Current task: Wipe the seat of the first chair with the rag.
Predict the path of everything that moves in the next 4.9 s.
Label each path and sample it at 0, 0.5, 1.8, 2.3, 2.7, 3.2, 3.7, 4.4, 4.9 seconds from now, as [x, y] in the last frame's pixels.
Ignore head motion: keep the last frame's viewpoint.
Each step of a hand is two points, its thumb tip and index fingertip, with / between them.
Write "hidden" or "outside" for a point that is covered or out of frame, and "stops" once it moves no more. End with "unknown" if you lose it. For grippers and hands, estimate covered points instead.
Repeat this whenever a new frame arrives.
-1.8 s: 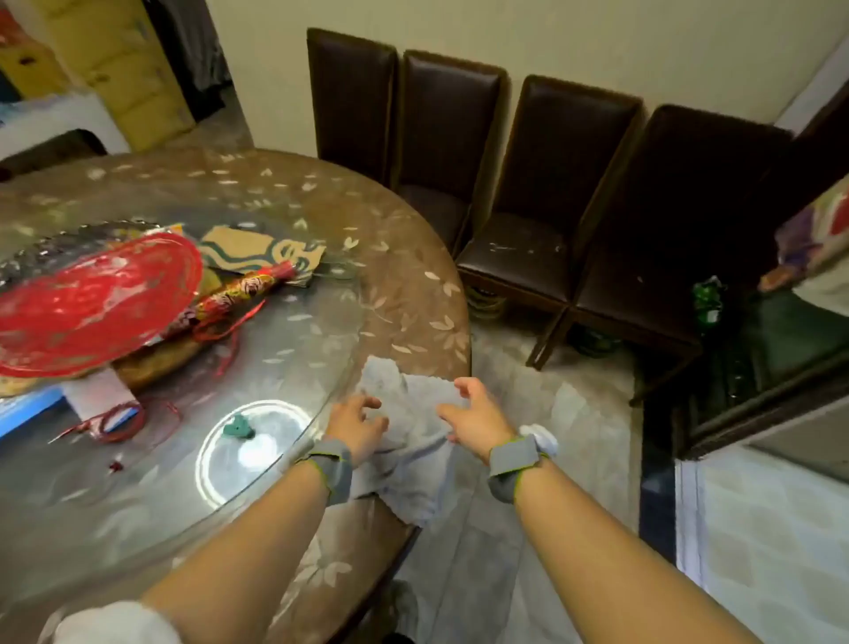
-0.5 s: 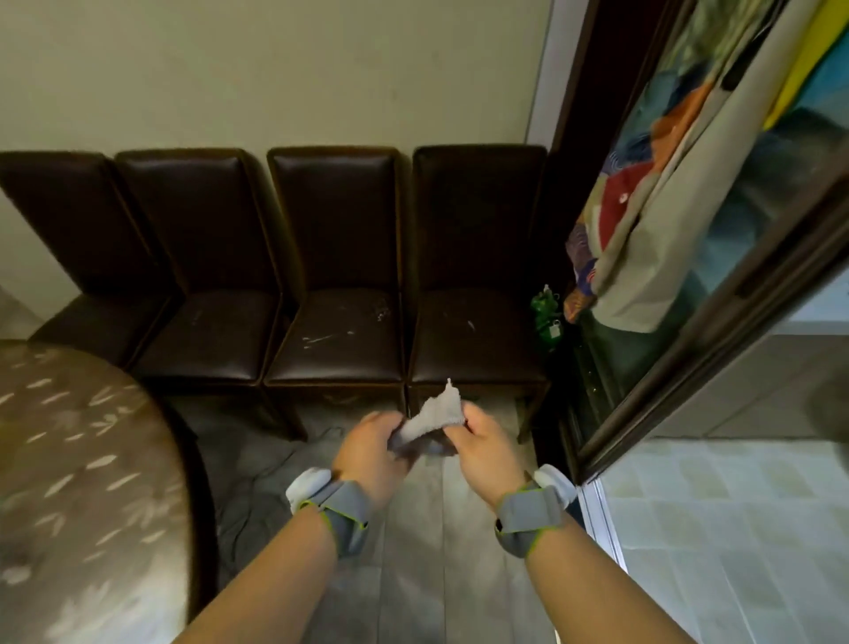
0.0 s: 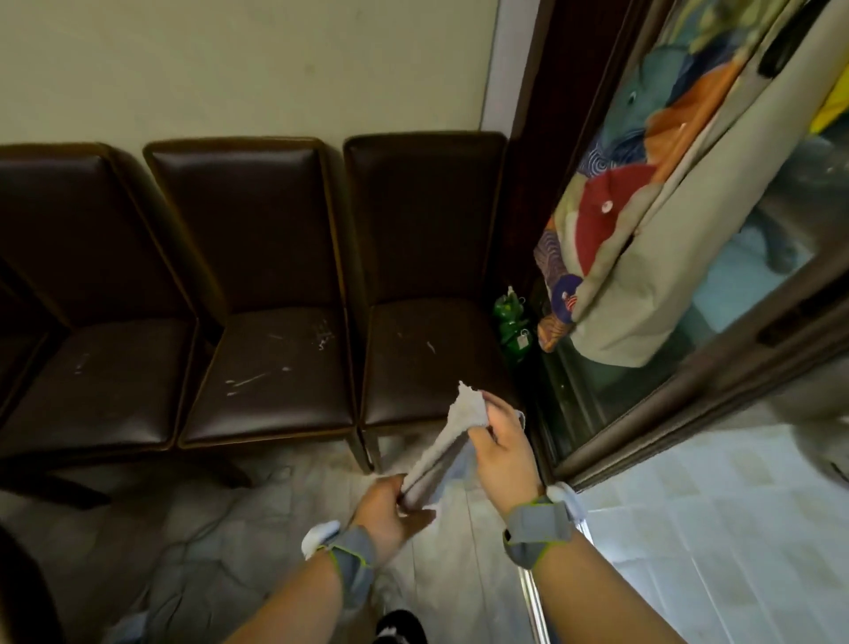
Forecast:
light grey rag: [446, 451] [427, 389] [425, 326] [427, 351] [427, 381] [416, 337] [413, 326] [408, 355] [409, 391]
left hand: [438, 508]/[427, 484] [387, 392]/[380, 387] [420, 316]/[417, 301] [423, 341]/[418, 325] [423, 372]/[420, 352] [410, 323]/[400, 310] [404, 308]/[394, 299] [399, 343]/[387, 329] [396, 402]/[381, 379]
right hand: [468, 415]/[462, 395] [466, 372]/[462, 370] [423, 313]/[422, 301] [425, 339]/[424, 325] [424, 369]/[422, 354] [411, 321]/[406, 310] [407, 307]/[401, 297] [400, 340]/[394, 327] [396, 399]/[388, 380]

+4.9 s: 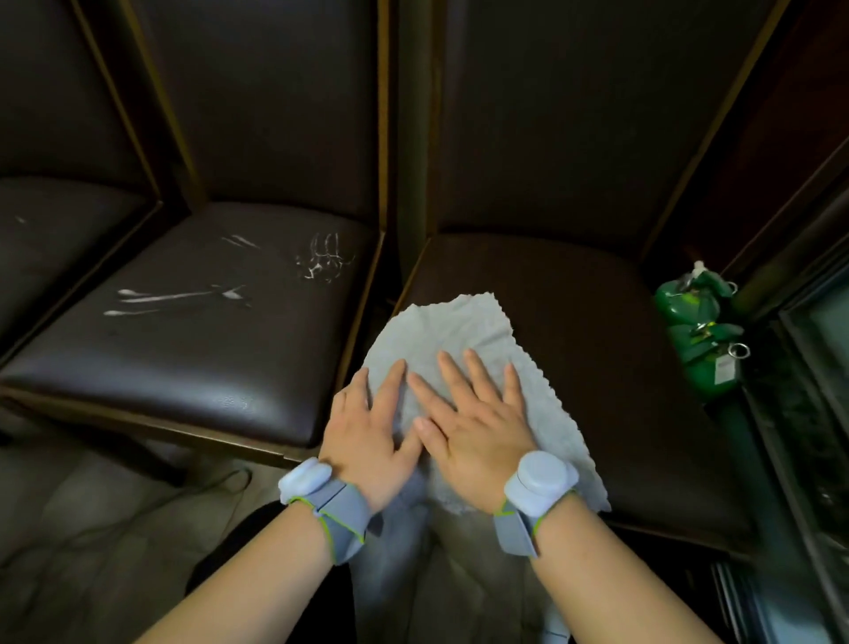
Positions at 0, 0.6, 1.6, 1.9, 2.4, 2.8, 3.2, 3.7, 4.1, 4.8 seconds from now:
light grey rag: [458, 405] [514, 409] [613, 398] [589, 322] [582, 286] [549, 277] [481, 271] [475, 287] [456, 368] [515, 400]
left hand: [418, 424]/[399, 360] [539, 485]/[509, 374] [653, 404]/[649, 339] [621, 323]/[612, 277] [608, 275]/[602, 239] [558, 267]/[542, 231] [488, 257]/[444, 224] [473, 282]/[434, 243] [444, 386]/[407, 320] [527, 509]/[515, 388]
right hand: [419, 416]/[412, 364] [514, 496]/[518, 399] [640, 388]/[651, 352] [610, 304]/[616, 283] [596, 265]/[608, 246] [556, 252]/[570, 233] [480, 241]/[477, 225] [464, 264]/[470, 241] [432, 361]/[439, 320] [508, 437]/[514, 395]

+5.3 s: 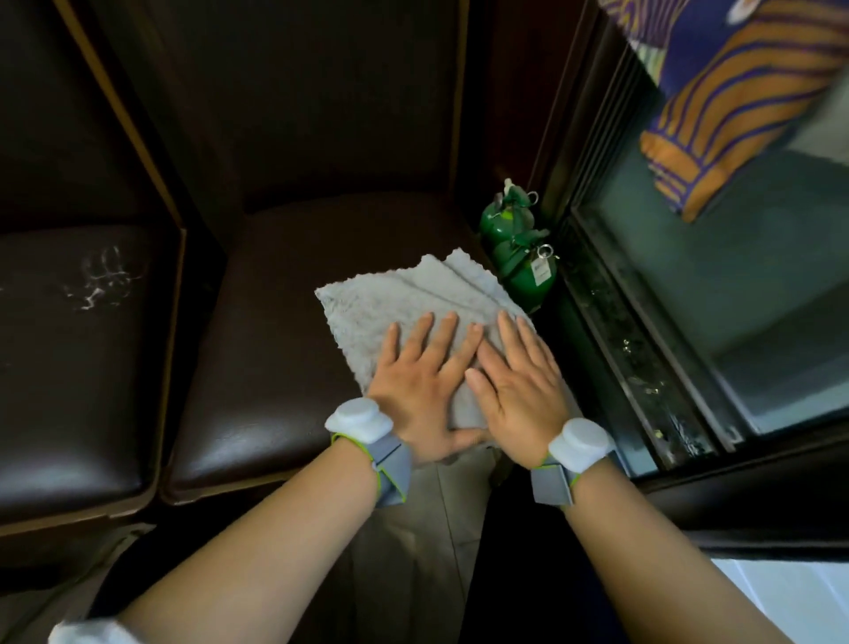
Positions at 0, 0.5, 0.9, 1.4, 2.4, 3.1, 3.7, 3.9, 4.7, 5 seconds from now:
light grey rag: [438, 345] [395, 278] [401, 247] [396, 278] [284, 302] [300, 258] [389, 289] [393, 302] [289, 390] [394, 373]
left hand: [493, 431]/[476, 326] [405, 263]/[402, 225] [409, 226]/[404, 196] [407, 283]/[402, 242] [254, 295]/[221, 280] [282, 250]/[255, 233] [397, 310]/[395, 257] [392, 323]/[396, 269] [281, 482]/[253, 379] [413, 454]/[402, 356]
right hand: [472, 368]/[474, 330] [406, 252]/[405, 222] [406, 218]/[410, 198] [411, 275]/[411, 244] [240, 276]/[224, 263] [274, 234]/[271, 212] [400, 291]/[411, 258] [391, 307]/[412, 272] [276, 481]/[263, 376] [411, 451]/[415, 357]

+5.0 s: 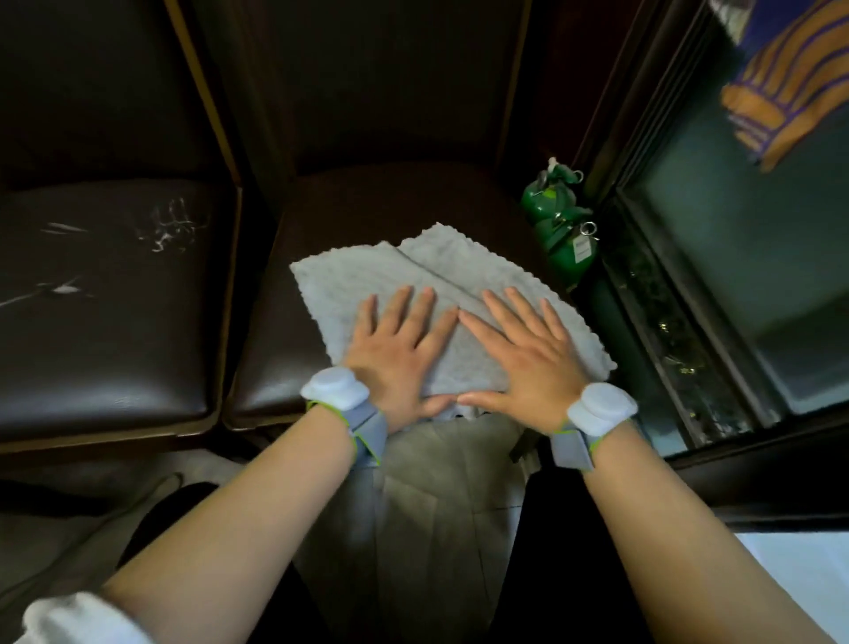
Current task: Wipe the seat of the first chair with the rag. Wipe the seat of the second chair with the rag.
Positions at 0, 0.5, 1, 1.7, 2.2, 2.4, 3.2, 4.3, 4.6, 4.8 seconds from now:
light grey rag: [444, 319] [471, 312] [356, 276] [323, 309] [137, 404] [55, 458] outside [140, 281] [159, 239] [163, 226]
left hand: [459, 396]/[453, 304] [485, 363]/[478, 283] [342, 272]/[331, 237] [284, 336]/[272, 293] [9, 394]/[88, 338] outside outside [135, 257]/[121, 228] [152, 213]/[139, 189] [157, 196]/[144, 173]
right hand: [458, 392]/[465, 306] [479, 331]/[484, 279] [350, 271]/[342, 235] [290, 326]/[283, 288] [141, 312]/[126, 278] [55, 396]/[41, 392] [37, 364]/[63, 341] [149, 255]/[182, 219] [174, 215]/[191, 182] [173, 199]/[187, 172]

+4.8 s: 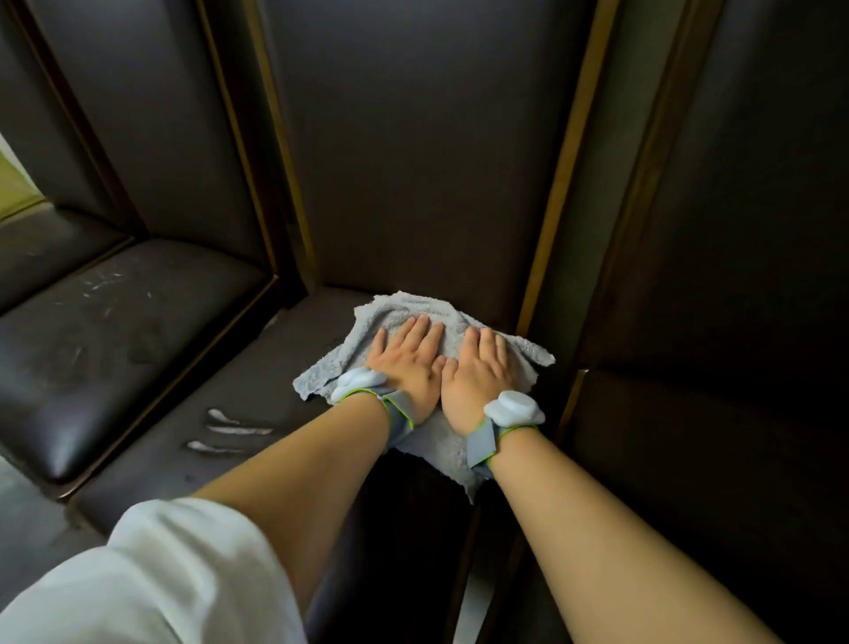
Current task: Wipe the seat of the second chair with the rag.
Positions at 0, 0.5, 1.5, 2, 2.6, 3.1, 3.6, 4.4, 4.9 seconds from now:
light grey rag: [431, 378] [414, 391] [300, 595] [195, 533] [242, 407] [331, 338] [314, 350] [234, 554] [199, 500]
left hand: [441, 350]/[437, 316] [423, 390]/[419, 353] outside/[271, 560] [157, 548]/[122, 495] [242, 387]/[218, 369] [328, 304]/[314, 284] [300, 351]/[283, 324] [194, 564]/[168, 523] [131, 474]/[100, 465]
right hand: [454, 356]/[476, 324] [444, 380]/[468, 344] outside/[317, 554] [165, 614]/[139, 494] [239, 415]/[233, 358] [329, 321]/[323, 288] [310, 356]/[316, 311] [226, 627]/[196, 553] [138, 550]/[131, 476]

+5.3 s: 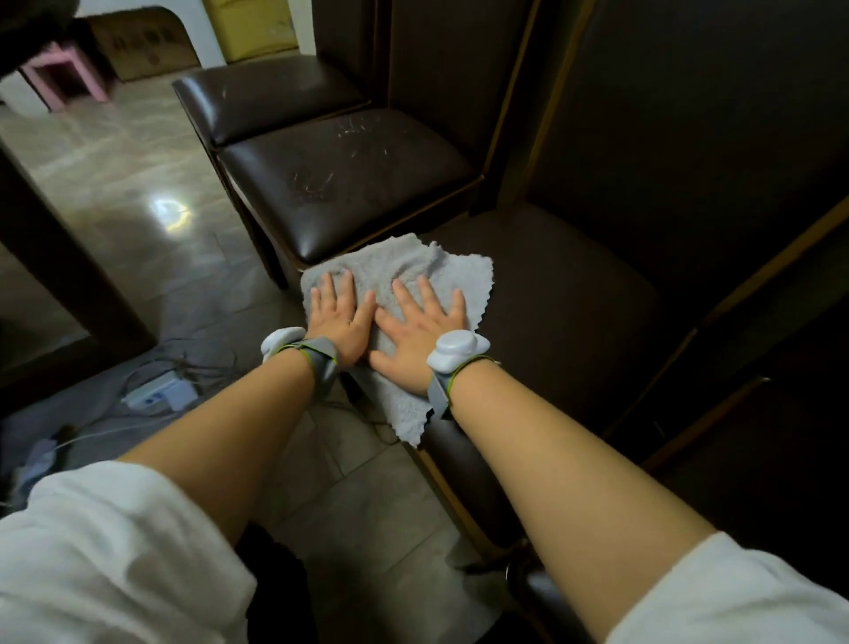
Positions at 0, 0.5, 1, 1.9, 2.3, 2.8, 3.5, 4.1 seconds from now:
light grey rag: [395, 325] [477, 420] [492, 374] [540, 260] [507, 248] [425, 268] [434, 314] [510, 285]
left hand: [368, 304]/[355, 277] [477, 458]/[457, 388] [509, 352]/[498, 300] [555, 219]/[555, 204] [498, 209]/[494, 202] [401, 247]/[382, 246] [419, 336]/[414, 280] [510, 264]/[505, 231]
right hand: [370, 348]/[371, 296] [468, 525]/[477, 428] [517, 366]/[520, 328] [548, 244]/[559, 221] [514, 214]/[516, 198] [409, 243]/[406, 236] [412, 354]/[437, 292] [516, 275]/[533, 244]

